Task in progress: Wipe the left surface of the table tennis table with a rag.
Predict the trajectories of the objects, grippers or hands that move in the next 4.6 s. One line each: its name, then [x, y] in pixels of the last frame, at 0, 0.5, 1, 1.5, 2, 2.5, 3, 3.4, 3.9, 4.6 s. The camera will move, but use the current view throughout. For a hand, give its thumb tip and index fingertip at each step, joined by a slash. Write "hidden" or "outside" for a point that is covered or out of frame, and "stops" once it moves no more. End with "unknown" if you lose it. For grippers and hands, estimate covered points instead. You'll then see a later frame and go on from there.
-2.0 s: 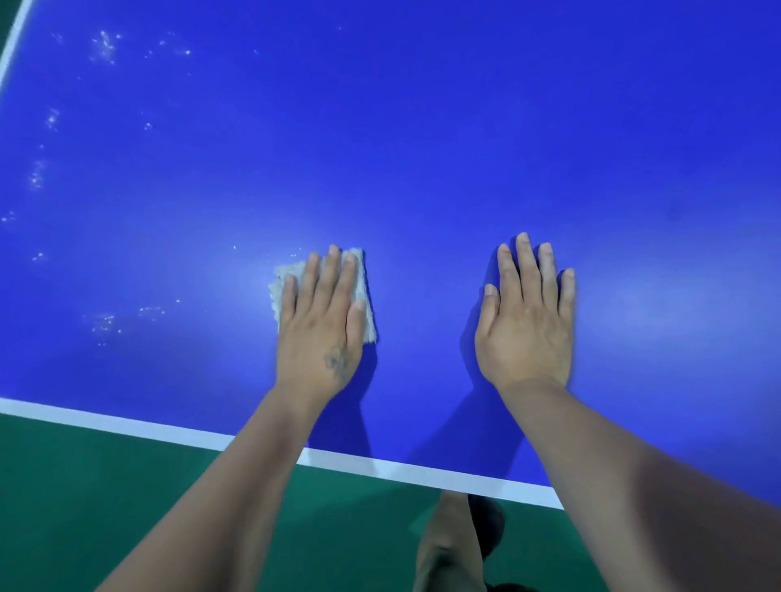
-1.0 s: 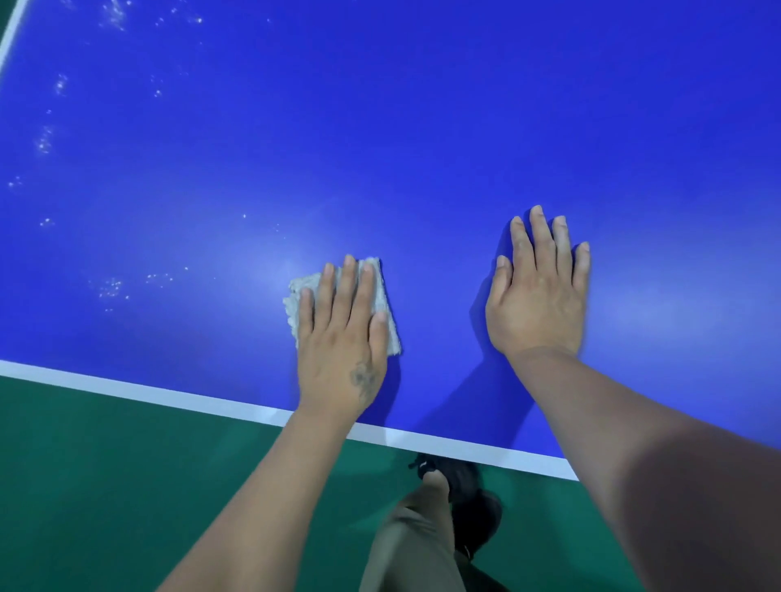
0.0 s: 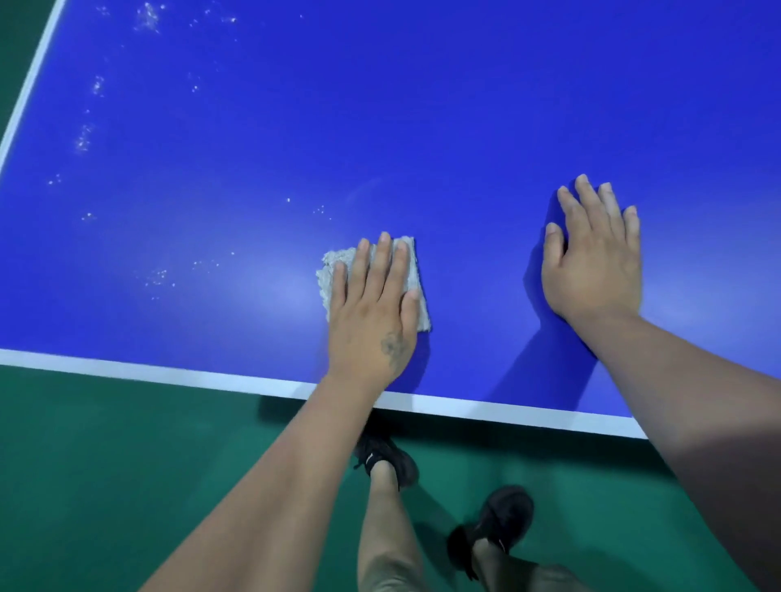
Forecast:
light blue-gray rag: [373, 290] [370, 348] [336, 255] [307, 288] [350, 215] [308, 215] [379, 199] [307, 177] [369, 146] [364, 91]
left hand: [403, 290]/[392, 249] [403, 361]/[407, 309] [365, 249]/[346, 210] [336, 299]/[337, 252] [382, 215]/[371, 174] [339, 223]/[340, 182] [413, 207]/[416, 161] [338, 187]/[339, 148] [399, 156]/[406, 115] [396, 81]/[375, 49]
right hand: [557, 225]/[573, 189] [452, 214]/[475, 185] [447, 208]/[473, 177] [440, 205]/[473, 177] [441, 207]/[473, 178] [444, 208]/[473, 180] [443, 206]/[470, 179] [444, 201]/[470, 182] [445, 99]/[458, 75] [445, 90]/[467, 65]

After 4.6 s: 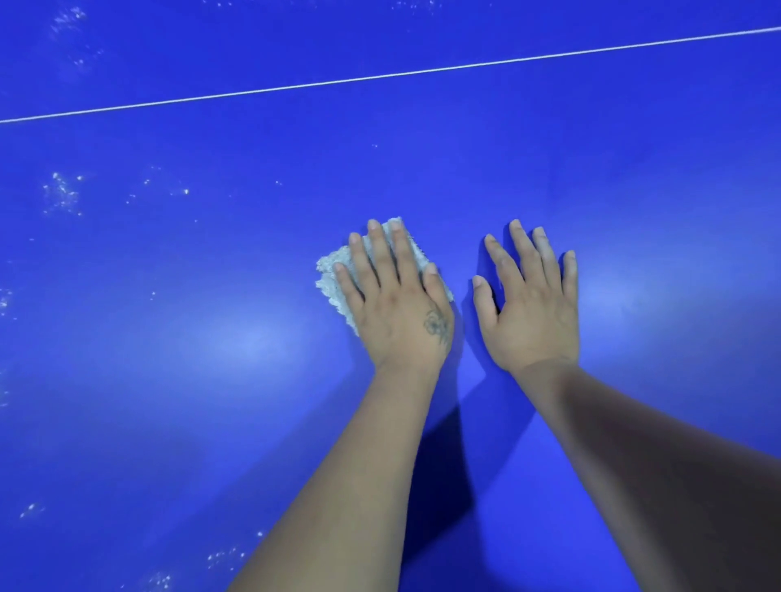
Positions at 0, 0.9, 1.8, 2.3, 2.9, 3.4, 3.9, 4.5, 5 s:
light blue-gray rag: [383, 280] [345, 218] [333, 175] [417, 193] [337, 166] [415, 151] [364, 129] [418, 134] [307, 111]
left hand: [423, 268]/[388, 227] [379, 201]/[344, 168] [366, 170]/[346, 133] [457, 197]/[453, 153] [371, 155]/[345, 121] [452, 159]/[450, 116] [399, 113]/[368, 84] [447, 149]/[461, 108] [340, 91]/[305, 66]
right hand: [485, 276]/[500, 237] [486, 276]/[501, 237] [487, 277]/[501, 237] [495, 246]/[497, 231] [469, 198]/[489, 167] [470, 199]/[489, 171] [479, 200]/[489, 174] stops

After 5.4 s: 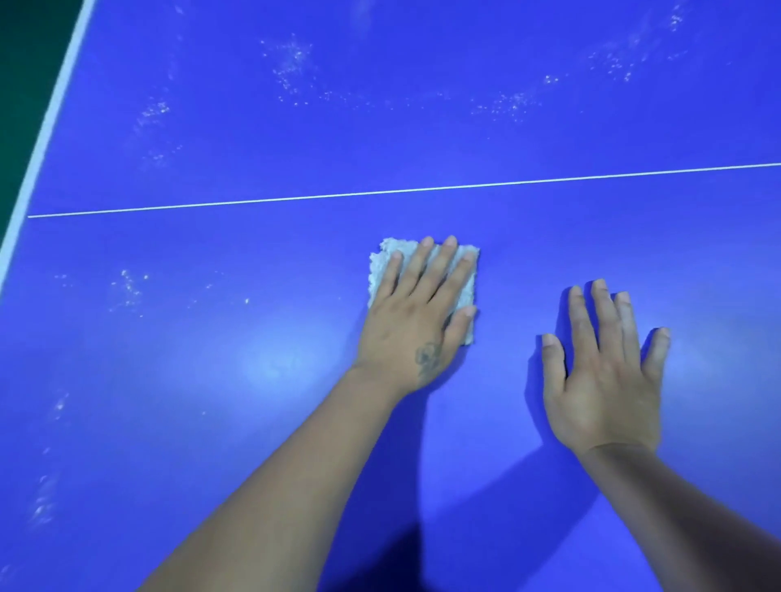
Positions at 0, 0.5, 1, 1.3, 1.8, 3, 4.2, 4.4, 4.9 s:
light blue-gray rag: [422, 290] [348, 226] [324, 326] [321, 259] [341, 343] [292, 329] [332, 486] [279, 536] [302, 437]
left hand: [463, 304]/[460, 254] [382, 211]/[355, 174] [359, 326]/[359, 280] [352, 245]/[333, 211] [383, 349]/[380, 298] [327, 315]/[301, 277] [378, 490]/[367, 430] [326, 542]/[322, 479] [342, 425]/[308, 379]
right hand: [561, 336]/[589, 293] [555, 334]/[590, 292] [459, 339]/[501, 291] [458, 337]/[498, 289] [464, 334]/[497, 290] [460, 338]/[494, 291] [425, 466]/[455, 406] stops

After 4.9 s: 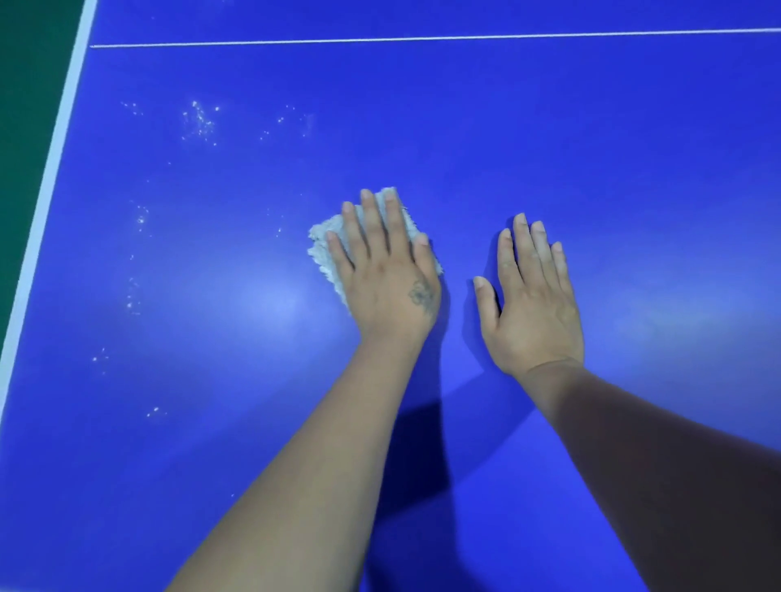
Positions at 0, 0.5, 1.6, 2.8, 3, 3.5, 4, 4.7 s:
light blue-gray rag: [375, 250] [325, 351] [337, 347] [385, 507] [358, 530] [400, 467] [271, 572] [303, 573]
left hand: [415, 238]/[384, 198] [363, 362]/[369, 311] [378, 337]/[347, 292] [436, 504]/[405, 448] [402, 554]/[407, 491] [452, 468]/[424, 412] [314, 560]/[284, 508] [351, 561]/[320, 511]
right hand: [487, 275]/[516, 231] [489, 275]/[519, 230] [478, 392]/[504, 343] [496, 442]/[526, 389] [496, 440]/[526, 386] [491, 440]/[520, 385] [492, 444]/[524, 387] [496, 444]/[527, 388]

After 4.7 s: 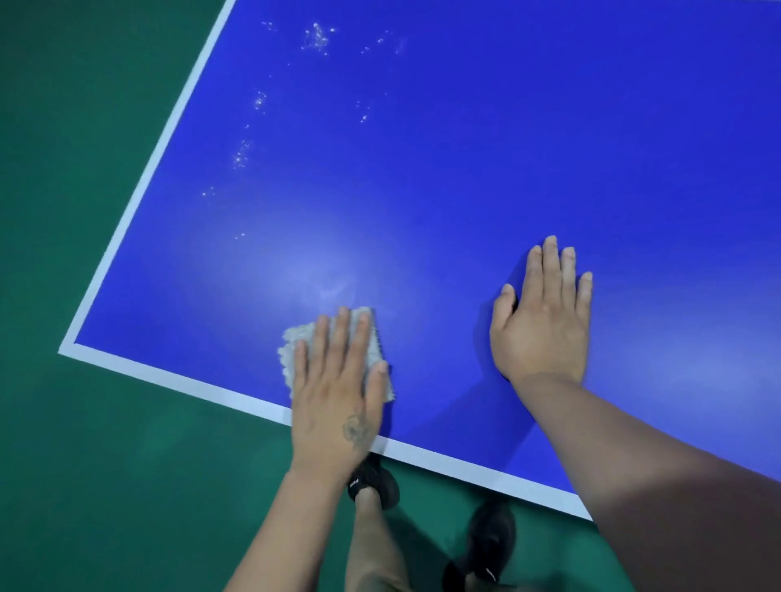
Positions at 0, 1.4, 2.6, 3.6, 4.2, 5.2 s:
light blue-gray rag: [336, 361] [318, 235] [307, 203] [313, 150] [364, 142] [345, 114]
left hand: [375, 365]/[358, 317] [351, 244]/[346, 200] [339, 215]/[340, 172] [344, 150]/[333, 117] [396, 150]/[394, 112] [375, 121]/[371, 85]
right hand: [515, 287]/[549, 249] [405, 217]/[440, 190] [410, 223]/[442, 192] [430, 172]/[454, 153] [447, 135]/[482, 111] [455, 134]/[483, 110]

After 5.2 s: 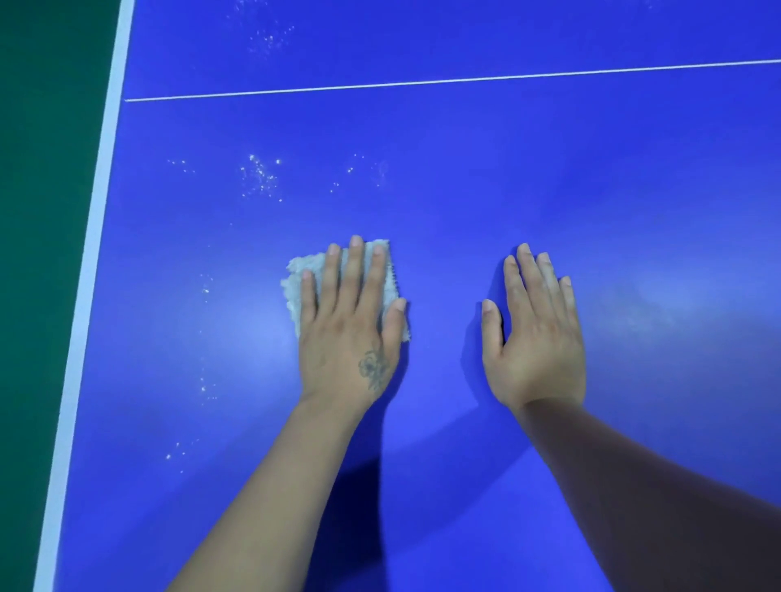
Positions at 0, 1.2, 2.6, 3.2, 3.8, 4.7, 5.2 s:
light blue-gray rag: [345, 298] [344, 229] [424, 160] [364, 117] [256, 178] [272, 220] [316, 127]
left hand: [390, 301]/[370, 250] [381, 224]/[366, 182] [467, 169]/[465, 123] [402, 99]/[377, 64] [293, 161]/[257, 133] [310, 206]/[280, 170] [356, 118]/[342, 81]
right hand: [500, 301]/[522, 260] [499, 307]/[516, 282] [497, 238]/[524, 198] [497, 237]/[527, 200] [498, 237]/[528, 197] [406, 256]/[441, 214] [399, 263]/[435, 217]

